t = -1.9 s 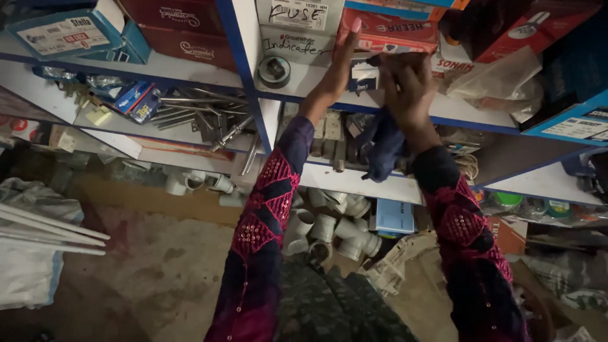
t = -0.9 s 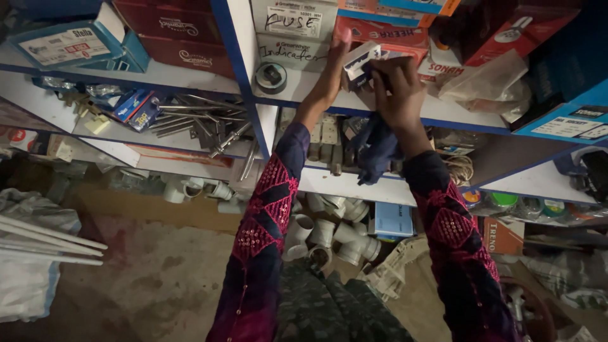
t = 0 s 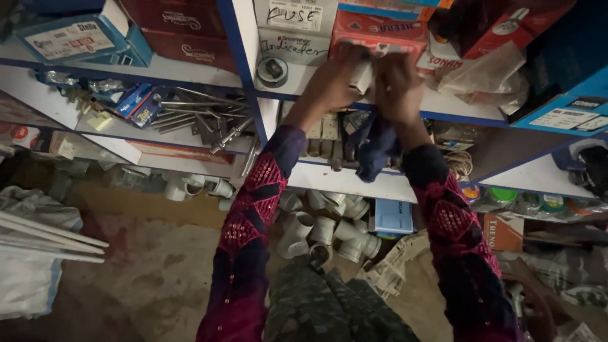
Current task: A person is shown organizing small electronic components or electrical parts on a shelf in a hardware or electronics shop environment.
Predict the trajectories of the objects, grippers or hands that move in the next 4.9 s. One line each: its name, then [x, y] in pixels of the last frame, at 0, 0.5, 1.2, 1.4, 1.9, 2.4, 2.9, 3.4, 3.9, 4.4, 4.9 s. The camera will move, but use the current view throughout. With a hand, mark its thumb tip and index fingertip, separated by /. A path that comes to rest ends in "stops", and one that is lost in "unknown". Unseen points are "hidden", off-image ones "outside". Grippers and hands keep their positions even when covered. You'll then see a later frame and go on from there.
small white and navy carton: [361, 74] [362, 70] [361, 68] [364, 72] [366, 69] [357, 62] [361, 62] [366, 71] [363, 70] [367, 69] [349, 42]
left hand: [362, 91]/[367, 51] [365, 92]/[367, 47] [367, 92]/[369, 42] [369, 95]/[370, 48] [367, 92]/[370, 43] [363, 78]/[360, 36] [375, 91]/[360, 31] [370, 100]/[374, 46] [365, 95]/[370, 41] [361, 89]/[379, 46] [340, 52]/[347, 29]
right hand: [380, 71]/[378, 65] [377, 74]/[370, 69] [388, 63]/[389, 59] [393, 63]/[393, 57] [374, 76]/[369, 67] [365, 86]/[364, 79] [380, 72]/[382, 64] [379, 69]/[383, 58] [381, 77]/[373, 70] [377, 84]/[370, 79] [385, 69]/[390, 62]

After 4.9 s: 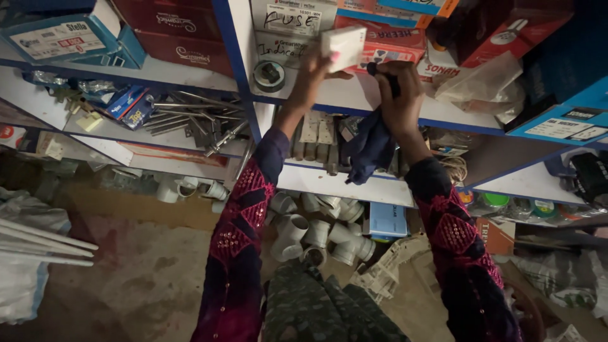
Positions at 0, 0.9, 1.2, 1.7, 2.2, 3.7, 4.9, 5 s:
small white and navy carton: [344, 48] [352, 65] [351, 66] [354, 67] [355, 64] [344, 74] [340, 60] [341, 61]
left hand: [335, 57]/[343, 35] [337, 41]/[348, 38] [337, 45]/[348, 37] [342, 49]/[352, 44] [358, 74]/[354, 42] [342, 51]/[344, 38] [337, 47]/[343, 30] [341, 50]/[345, 31]
right hand: [380, 75]/[384, 68] [375, 91]/[375, 88] [375, 91]/[370, 87] [382, 79]/[386, 76] [383, 77]/[391, 67] [358, 79]/[350, 71] [352, 74]/[350, 72] [351, 81]/[345, 76]

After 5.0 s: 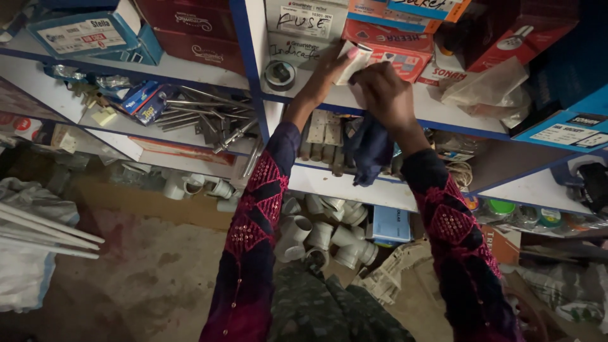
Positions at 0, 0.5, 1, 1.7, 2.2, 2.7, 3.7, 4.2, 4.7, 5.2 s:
small white and navy carton: [352, 63] [359, 71] [357, 74] [357, 63] [356, 61] [358, 66] [355, 61] [354, 59] [358, 59] [351, 63]
left hand: [353, 52]/[358, 33] [361, 65]/[362, 39] [363, 62]/[365, 50] [351, 47]/[367, 35] [353, 46]/[364, 33] [352, 53]/[359, 37] [347, 45]/[365, 41] [347, 44]/[366, 32] [358, 52]/[370, 35] [356, 59]/[364, 48]
right hand: [363, 82]/[357, 78] [378, 81]/[380, 73] [379, 77]/[379, 71] [374, 69]/[376, 59] [362, 76]/[358, 71] [378, 58]/[383, 53] [350, 90]/[345, 84] [368, 68]/[370, 61] [367, 76]/[367, 70] [380, 62]/[380, 52]

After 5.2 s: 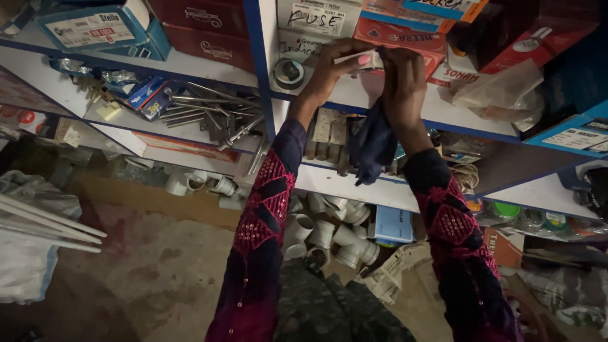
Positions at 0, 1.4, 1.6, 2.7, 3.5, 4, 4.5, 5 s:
small white and navy carton: [359, 62] [364, 63] [365, 62] [372, 74] [366, 69] [367, 65] [356, 70] [354, 71]
dark blue cloth: [372, 142] [374, 144] [373, 146] [373, 139] [382, 140] [385, 138] [383, 141] [382, 142]
left hand: [364, 57]/[372, 47] [363, 55]/[378, 31] [361, 52]/[379, 28] [378, 70]/[383, 37] [374, 64]/[374, 39] [364, 45]/[382, 27] [356, 43]/[367, 38] [358, 45]/[367, 39]
right hand: [388, 61]/[388, 51] [380, 72]/[375, 63] [369, 88]/[362, 77] [419, 60]/[423, 53] [385, 68]/[381, 57] [378, 69]/[375, 59] [375, 85]/[365, 72] [368, 82]/[357, 67]

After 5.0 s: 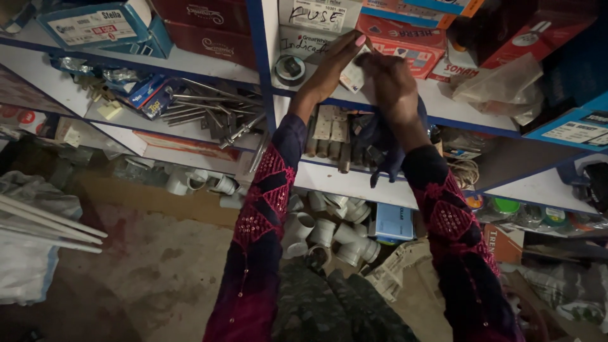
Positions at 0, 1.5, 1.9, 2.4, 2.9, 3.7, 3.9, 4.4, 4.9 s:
small white and navy carton: [355, 69] [356, 58] [364, 59] [354, 68] [351, 72] [355, 62] [352, 63] [352, 68] [350, 72]
left hand: [359, 43]/[367, 37] [358, 49]/[374, 39] [360, 49]/[374, 38] [343, 39]/[360, 43] [339, 30]/[366, 57] [367, 60]/[370, 25] [363, 63]/[369, 25] [352, 50]/[370, 30] [354, 44]/[364, 50]
right hand: [369, 80]/[358, 65] [375, 78]/[366, 67] [372, 84]/[363, 69] [378, 75]/[369, 59] [376, 78]/[370, 63] [380, 68]/[376, 58] [375, 78]/[370, 67] [365, 84]/[357, 71] [370, 79]/[364, 69]

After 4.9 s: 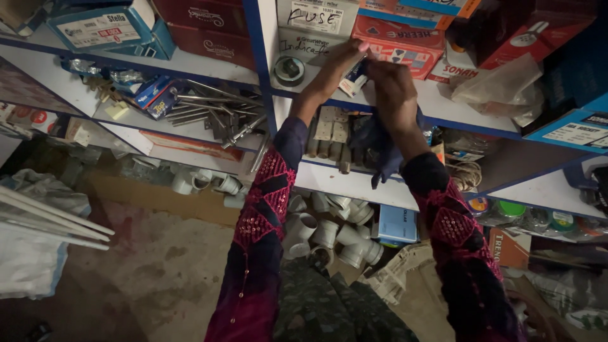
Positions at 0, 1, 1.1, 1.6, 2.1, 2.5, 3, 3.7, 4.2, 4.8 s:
small white and navy carton: [355, 75] [355, 67] [357, 66] [363, 65] [364, 70] [369, 75] [367, 73] [364, 59] [370, 73] [374, 70]
left hand: [360, 47]/[370, 53] [361, 57]/[369, 44] [362, 59]/[369, 51] [362, 52]/[372, 43] [367, 59]/[374, 49] [365, 46]/[367, 63] [365, 65]/[371, 38] [374, 71]/[369, 47] [378, 79]/[383, 58] [384, 76]/[384, 52]
right hand: [375, 82]/[369, 72] [362, 85]/[363, 71] [358, 93]/[360, 83] [368, 100]/[362, 89] [386, 80]/[382, 72] [384, 83]/[374, 74] [381, 89]/[372, 80] [408, 66]/[408, 60] [382, 86]/[371, 72] [394, 76]/[386, 64]

